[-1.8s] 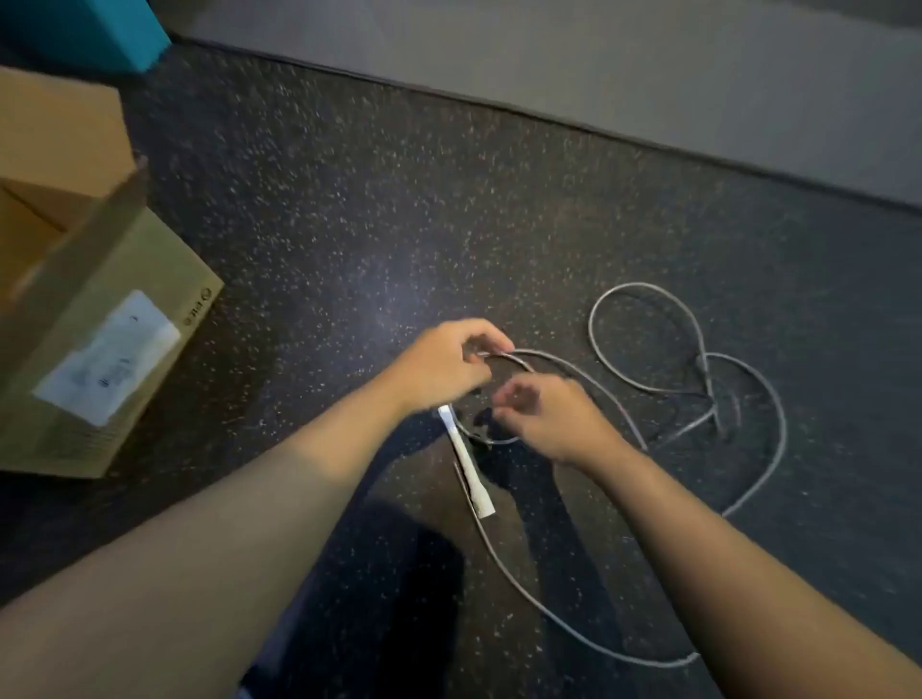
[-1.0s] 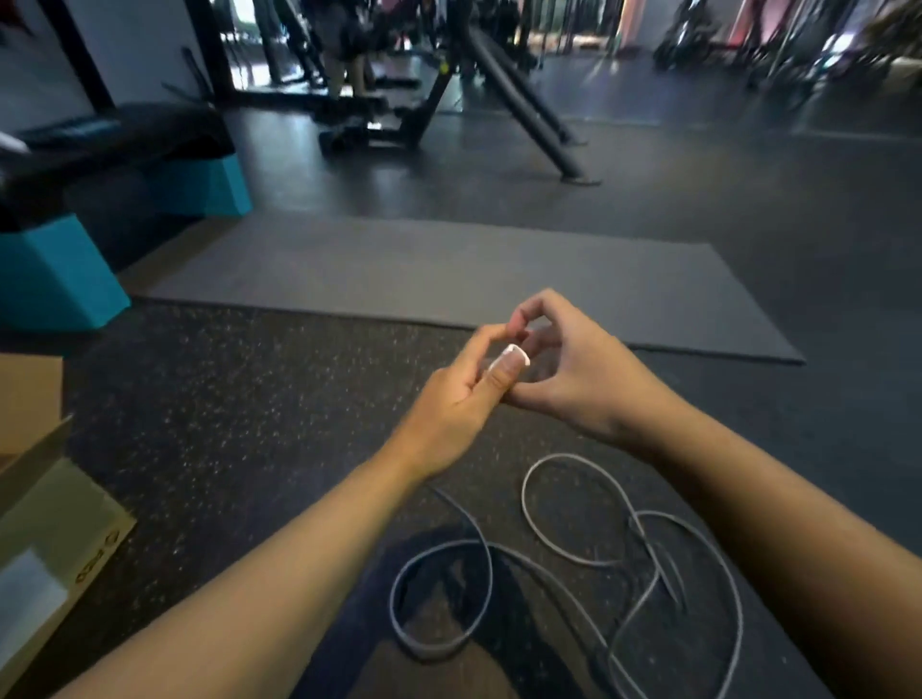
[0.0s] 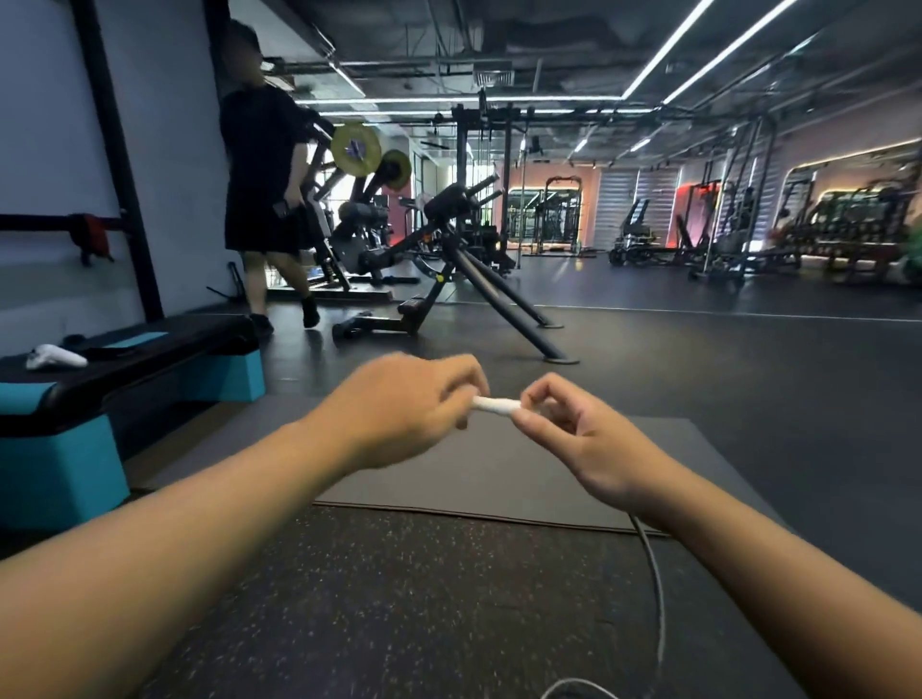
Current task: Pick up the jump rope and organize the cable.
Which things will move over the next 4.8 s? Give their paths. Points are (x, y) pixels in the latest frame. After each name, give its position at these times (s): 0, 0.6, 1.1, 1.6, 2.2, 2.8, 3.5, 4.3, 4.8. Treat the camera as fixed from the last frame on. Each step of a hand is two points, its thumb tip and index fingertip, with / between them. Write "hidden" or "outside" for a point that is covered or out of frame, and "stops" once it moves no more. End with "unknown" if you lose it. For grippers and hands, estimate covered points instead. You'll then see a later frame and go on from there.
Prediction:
gray jump rope with white handle: (501, 408) (493, 297) (470, 378) (462, 409) (502, 335) (501, 293) (491, 348) (516, 324) (525, 346)
left hand: (475, 388)/(478, 398) (406, 282)/(424, 292) (368, 308)/(368, 293) (541, 361)/(491, 387) (425, 211)/(460, 251) (377, 240)/(396, 263) (523, 253)/(460, 300) (422, 252)/(446, 283) (475, 356)/(458, 341)
right hand: (511, 413)/(525, 423) (562, 375)/(579, 424) (489, 385)/(492, 413) (492, 392)/(534, 398) (549, 348)/(561, 393) (551, 310)/(555, 342) (605, 340)/(649, 373) (516, 333)/(502, 314) (548, 294)/(562, 318)

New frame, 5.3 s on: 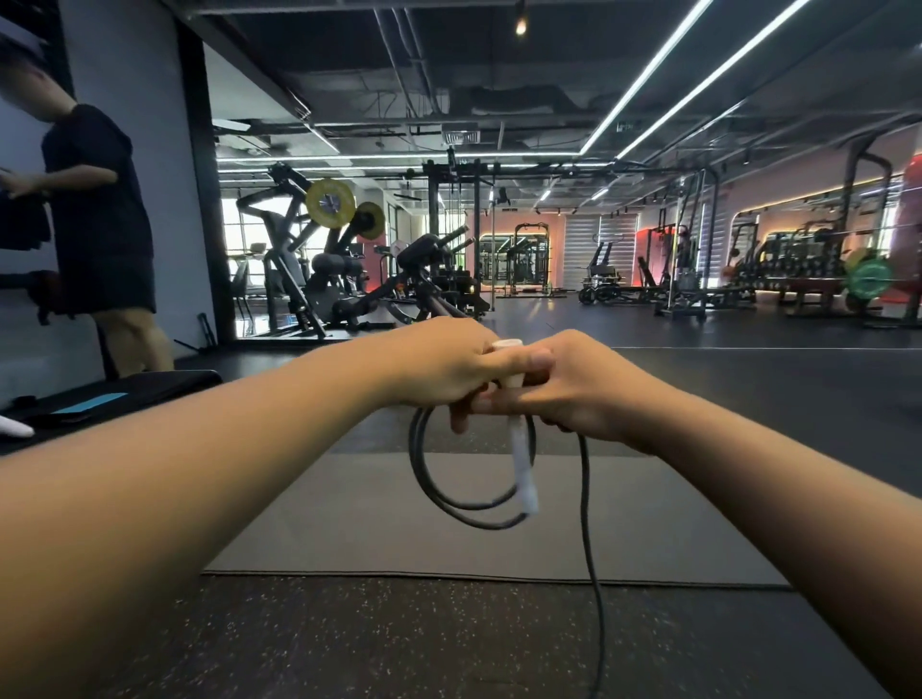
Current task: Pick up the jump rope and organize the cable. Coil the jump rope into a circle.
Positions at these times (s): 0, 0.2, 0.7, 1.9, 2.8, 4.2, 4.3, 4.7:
gray jump rope with white handle: (516, 454) (519, 458) (525, 489) (470, 358) (470, 365) (484, 456) (486, 458) (474, 459)
left hand: (543, 345)/(500, 398) (522, 348)/(504, 396) (539, 395)/(496, 446) (410, 324)/(434, 348) (428, 369)/(486, 379) (551, 364)/(507, 409) (544, 359)/(497, 394) (526, 358)/(485, 392)
right hand: (481, 398)/(482, 396) (495, 408)/(506, 421) (489, 434)/(495, 444) (480, 382)/(474, 404) (464, 402)/(469, 410) (485, 409)/(514, 400) (487, 402)/(514, 385) (471, 418)/(499, 386)

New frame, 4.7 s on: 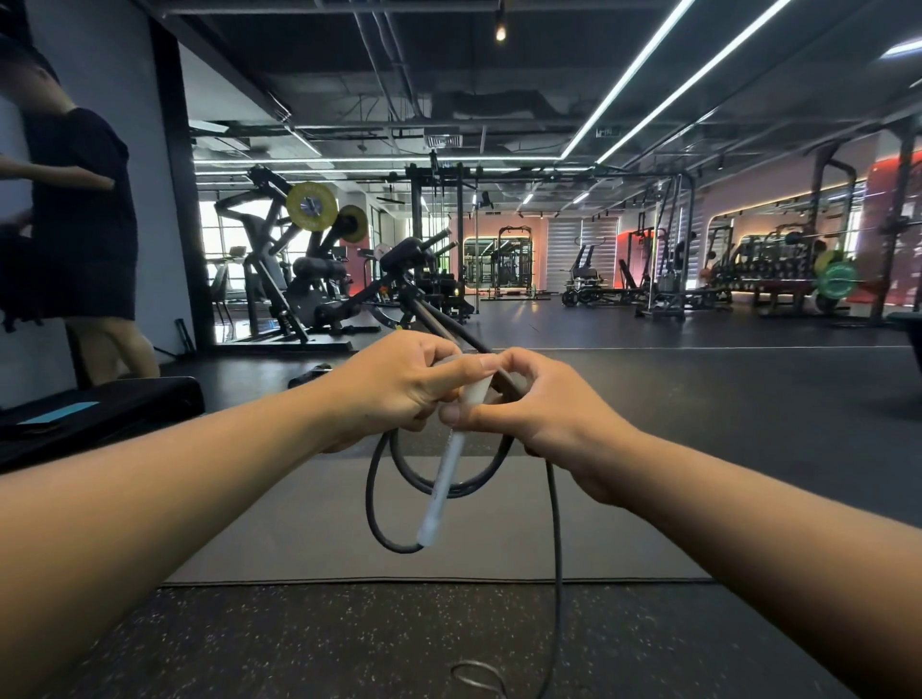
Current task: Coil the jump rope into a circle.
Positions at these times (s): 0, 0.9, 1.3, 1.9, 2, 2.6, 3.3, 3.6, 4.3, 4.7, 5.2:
gray jump rope with white handle: (451, 461) (469, 493) (410, 433) (451, 312) (450, 316) (448, 419) (448, 475) (446, 463) (457, 341) (471, 371) (468, 447)
left hand: (501, 360)/(461, 394) (488, 411)/(458, 424) (388, 326)/(379, 364) (397, 327)/(454, 347) (409, 331)/(463, 356) (411, 296)/(367, 260) (517, 366)/(433, 404) (482, 320)/(416, 385) (343, 286)/(403, 335) (470, 308)/(414, 246) (538, 362)/(484, 398)
right hand: (447, 420)/(476, 388) (467, 452)/(450, 335) (546, 388)/(601, 413) (453, 351)/(441, 376) (454, 349)/(434, 383) (469, 350)/(490, 389) (492, 403)/(508, 412) (535, 388)/(596, 410) (449, 340)/(448, 368) (490, 335)/(500, 378) (496, 390)/(510, 394)

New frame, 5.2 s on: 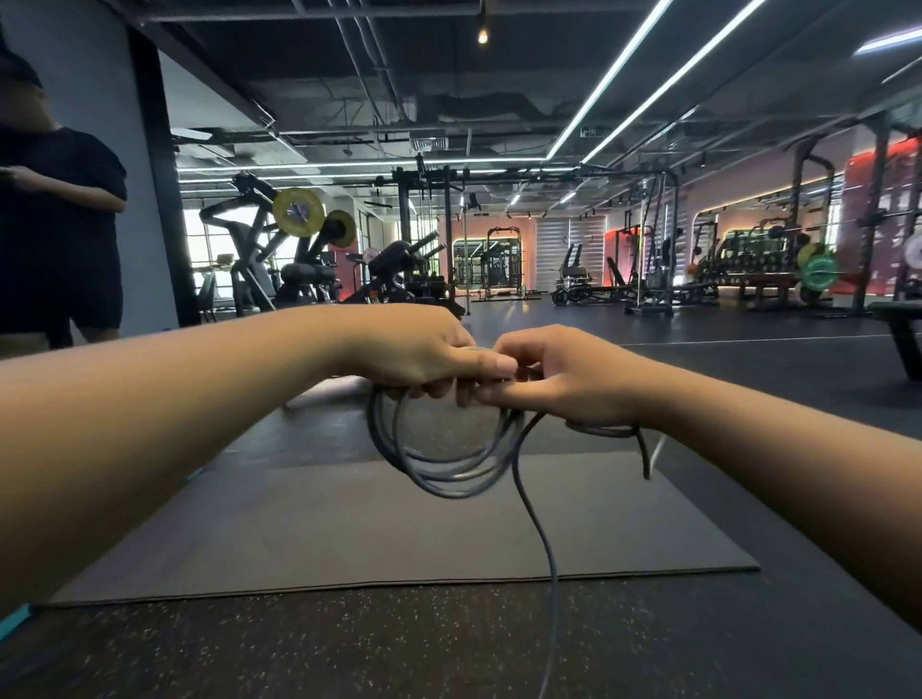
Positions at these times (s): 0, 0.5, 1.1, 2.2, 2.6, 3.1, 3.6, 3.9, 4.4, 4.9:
gray jump rope with white handle: (454, 447) (371, 414) (431, 310) (454, 381) (462, 459) (345, 449) (415, 324) (416, 293) (411, 326) (431, 397)
left hand: (520, 361)/(469, 397) (377, 349)/(355, 385) (347, 234)/(377, 286) (413, 365)/(340, 251) (458, 402)/(470, 386) (357, 418)/(322, 421) (388, 308)/(407, 334) (385, 298)/(417, 326) (407, 348)/(345, 315) (436, 362)/(490, 287)
right hand: (480, 389)/(494, 393) (564, 409)/(605, 428) (435, 353)/(421, 369) (456, 367)/(466, 402) (459, 425)/(467, 411) (536, 393)/(594, 414) (413, 387)/(420, 387) (419, 334)/(409, 336) (450, 356)/(443, 364) (463, 375)/(458, 384)

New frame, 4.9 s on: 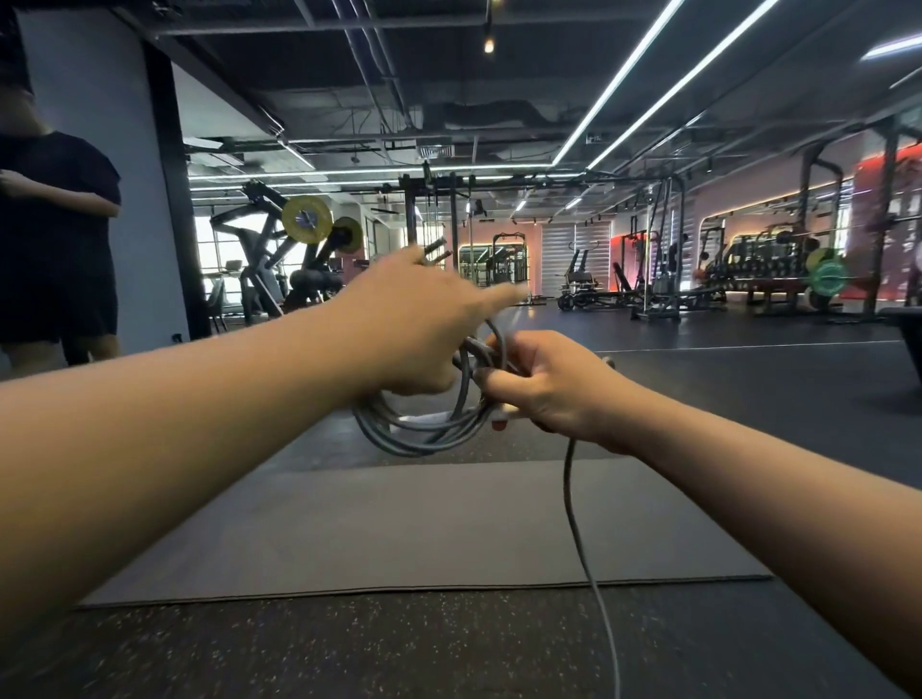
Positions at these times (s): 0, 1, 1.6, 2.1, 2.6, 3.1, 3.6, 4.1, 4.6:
gray jump rope with white handle: (447, 404) (397, 459) (402, 382) (441, 337) (444, 381) (453, 444) (342, 465) (457, 371) (444, 366)
left hand: (452, 369)/(504, 296) (426, 407)/(414, 424) (380, 317)/(401, 329) (393, 337)/(405, 324) (399, 384)/(306, 324) (466, 397)/(469, 400) (368, 404)/(353, 416) (413, 352)/(430, 369) (398, 372)/(422, 377)
right hand: (478, 382)/(473, 391) (522, 437)/(552, 440) (563, 405)/(571, 433) (458, 395)/(469, 376) (473, 367)/(473, 396) (467, 392)/(489, 399) (536, 389)/(599, 423) (486, 355)/(490, 384) (447, 388)/(449, 404)

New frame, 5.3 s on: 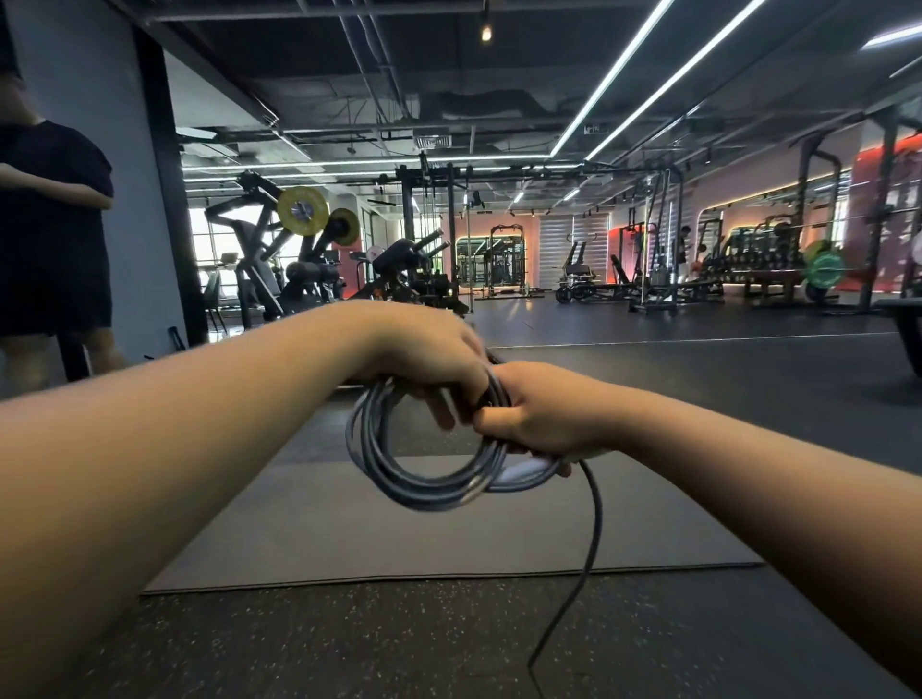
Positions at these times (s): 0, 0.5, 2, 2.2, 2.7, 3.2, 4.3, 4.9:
gray jump rope with white handle: (447, 447) (435, 463) (424, 392) (407, 356) (395, 326) (398, 376) (434, 420) (388, 467)
left hand: (478, 397)/(490, 381) (466, 411)/(455, 415) (439, 337)/(430, 337) (389, 304)/(390, 297) (360, 267)/(359, 267) (352, 322)/(346, 330) (431, 390)/(469, 274) (427, 418)/(402, 413)
right hand: (479, 421)/(483, 429) (459, 336)/(470, 385) (528, 360)/(560, 414) (546, 369)/(568, 415) (504, 453)/(511, 442) (480, 362)/(476, 369) (442, 381)/(460, 397) (483, 383)/(501, 419)

